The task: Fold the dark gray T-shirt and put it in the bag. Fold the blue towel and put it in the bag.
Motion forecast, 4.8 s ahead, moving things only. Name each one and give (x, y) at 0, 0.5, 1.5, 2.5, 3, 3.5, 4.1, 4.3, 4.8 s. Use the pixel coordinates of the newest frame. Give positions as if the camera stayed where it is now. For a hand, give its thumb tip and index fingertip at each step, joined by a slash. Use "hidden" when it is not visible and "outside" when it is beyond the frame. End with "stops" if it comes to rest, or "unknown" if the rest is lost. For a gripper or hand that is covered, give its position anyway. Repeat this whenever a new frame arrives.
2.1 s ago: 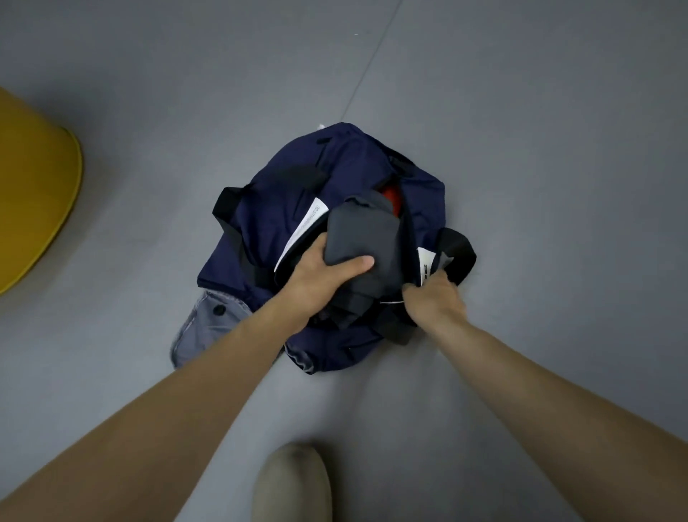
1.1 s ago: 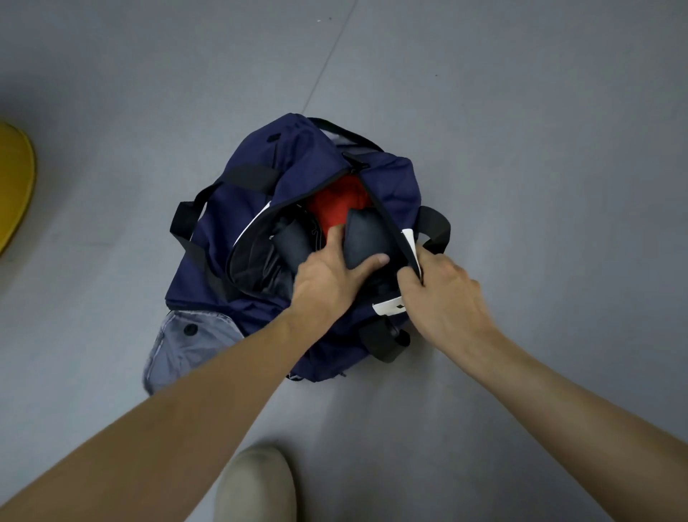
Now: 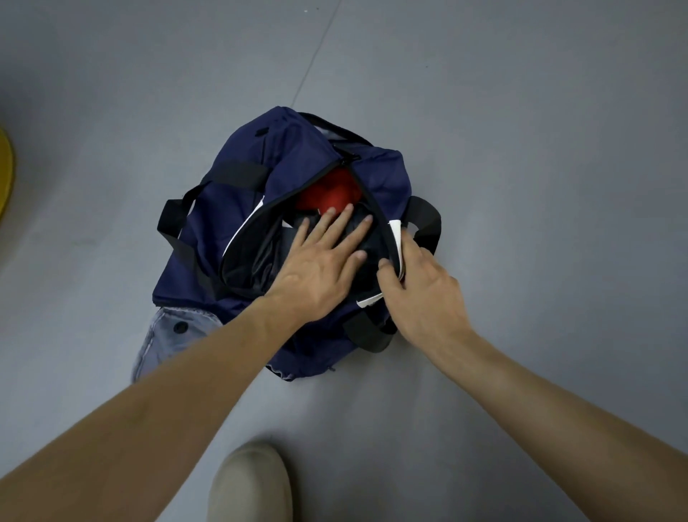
dark gray T-shirt: (360, 245) (367, 247) hidden (350, 258) stops
navy duffel bag: (290, 243) (273, 232) stops
left hand: (360, 250)/(366, 214) (356, 238)/(347, 197) outside unknown
right hand: (382, 260)/(395, 226) (385, 269)/(395, 211) outside unknown

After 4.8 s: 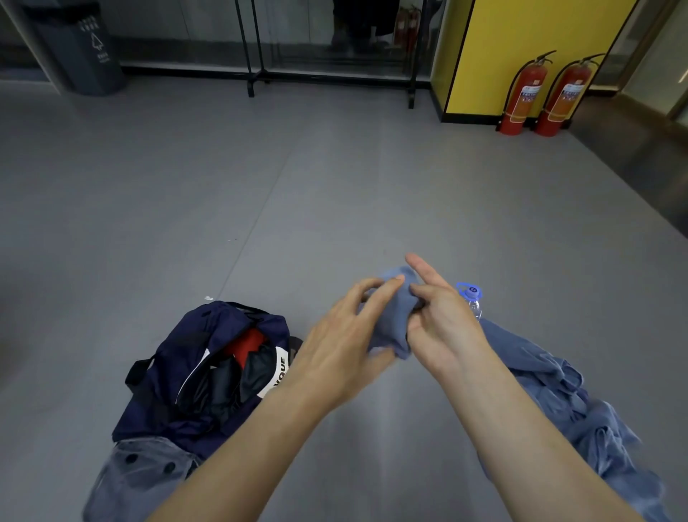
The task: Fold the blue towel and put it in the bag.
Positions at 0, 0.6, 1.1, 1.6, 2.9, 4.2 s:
blue towel: (396, 312) (318, 367) (356, 323) (335, 356) (334, 374) (399, 242)
left hand: (397, 344)/(403, 280) (336, 270)/(339, 272) (308, 289)/(315, 291) (313, 297)/(318, 301) (348, 336)/(368, 306) (310, 164)/(309, 167)
right hand: (405, 293)/(400, 258) (335, 295)/(333, 280) (406, 279)/(396, 280) (381, 288)/(371, 294) (344, 329)/(338, 299) (505, 161)/(499, 168)

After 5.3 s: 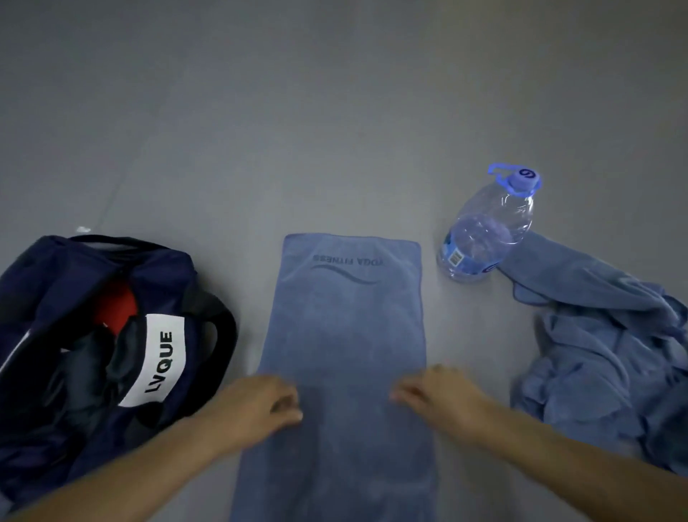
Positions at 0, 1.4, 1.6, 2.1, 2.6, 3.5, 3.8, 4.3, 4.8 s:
blue towel: (344, 382) (340, 419) (335, 486) (335, 497) (351, 467) (364, 419) (360, 457) stops
left hand: (301, 417)/(292, 412) (253, 266)/(259, 264) (240, 412)/(247, 407) outside (330, 432)/(322, 384) (293, 331)/(292, 328) (271, 470)/(270, 463) (353, 463)/(352, 414) (305, 422)/(301, 399)
right hand: (383, 381)/(392, 386) (432, 280)/(426, 273) (439, 428)/(437, 424) outside (389, 457)/(390, 402) (451, 338)/(443, 331) (457, 482)/(448, 475) (386, 475)/(386, 420) (420, 426)/(420, 409)

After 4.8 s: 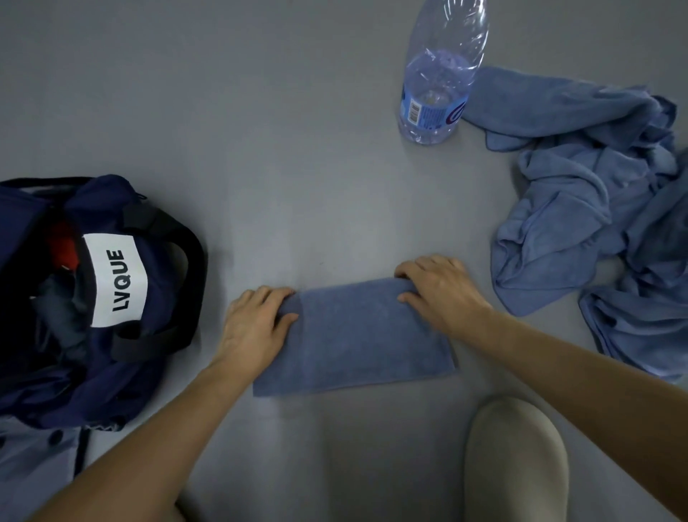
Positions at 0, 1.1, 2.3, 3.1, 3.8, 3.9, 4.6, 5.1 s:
blue towel: (353, 336) (355, 315) (371, 273) (368, 271) (369, 288) (369, 288) (371, 281) (302, 271)
left hand: (290, 313)/(285, 297) (368, 325)/(361, 288) (375, 331)/(365, 309) (364, 300)/(359, 288) (368, 303)/(359, 294) (367, 297)/(359, 292) (371, 303)/(366, 273) (305, 262)/(310, 267)
right hand: (403, 294)/(402, 280) (416, 342)/(399, 309) (383, 318)/(408, 344) (390, 331)/(384, 291) (380, 300)/(388, 280) (380, 305)/(388, 264) (382, 310)/(371, 262) (313, 268)/(317, 270)

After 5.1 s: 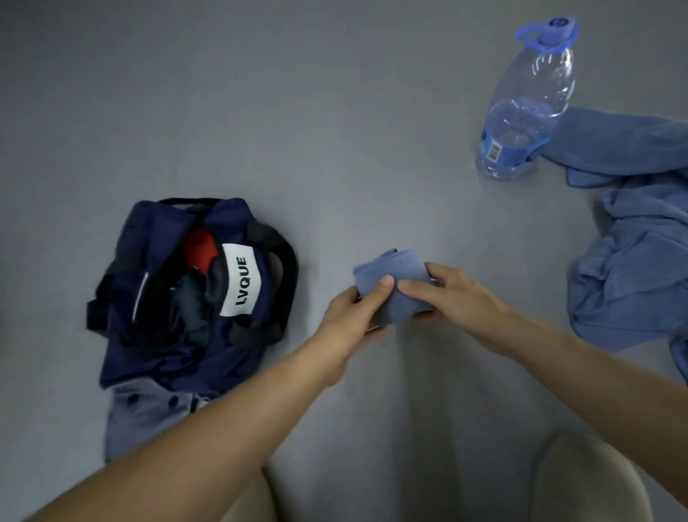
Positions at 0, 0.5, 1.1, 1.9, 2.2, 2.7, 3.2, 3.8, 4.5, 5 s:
navy duffel bag: (183, 296) (183, 296) (203, 295) (216, 305) stops
blue towel: (391, 285) (124, 250) (181, 303) (234, 335) (256, 334) (236, 340) stops
blue towel: (629, 269) (629, 269) (629, 269) (629, 269) (629, 269) (629, 269) (629, 269) (618, 268) (461, 124) (145, 192)
left hand: (393, 278)/(393, 283) (128, 245)/(140, 237) (186, 293)/(178, 305) (243, 333)/(247, 331) (263, 335)/(248, 334) (224, 283)/(220, 281) (502, 274)/(481, 225) (611, 316)/(628, 289) (518, 243)/(470, 154) unknown
right hand: (397, 284)/(398, 286) (156, 238)/(194, 263) (234, 304)/(225, 251) (255, 328)/(250, 279) (261, 328)/(252, 277) (250, 322)/(263, 268) (576, 274)/(609, 220) (648, 269)/(676, 236) unknown

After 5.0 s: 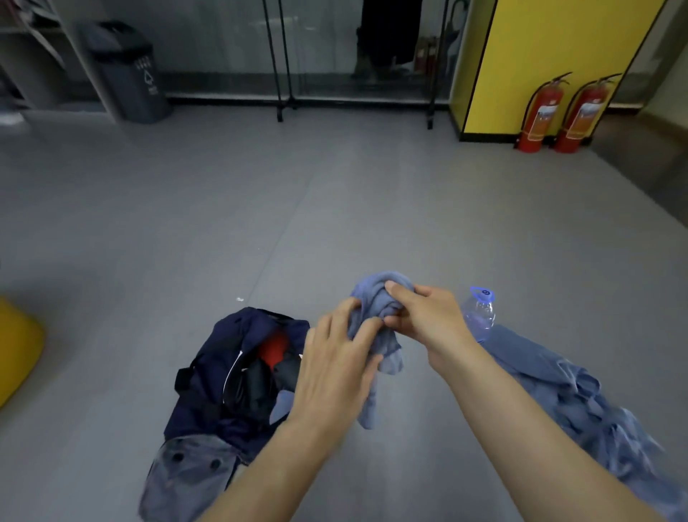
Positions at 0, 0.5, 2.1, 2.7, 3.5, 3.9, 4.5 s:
blue towel: (378, 323) (360, 358) (382, 347) (417, 266) (399, 368) (394, 398) (395, 381)
left hand: (377, 355)/(376, 329) (341, 284)/(345, 286) (300, 264)/(311, 266) (327, 243)/(333, 247) unknown
right hand: (388, 286)/(383, 297) (361, 315)/(352, 303) (456, 289)/(472, 297) (502, 255)/(501, 260) unknown

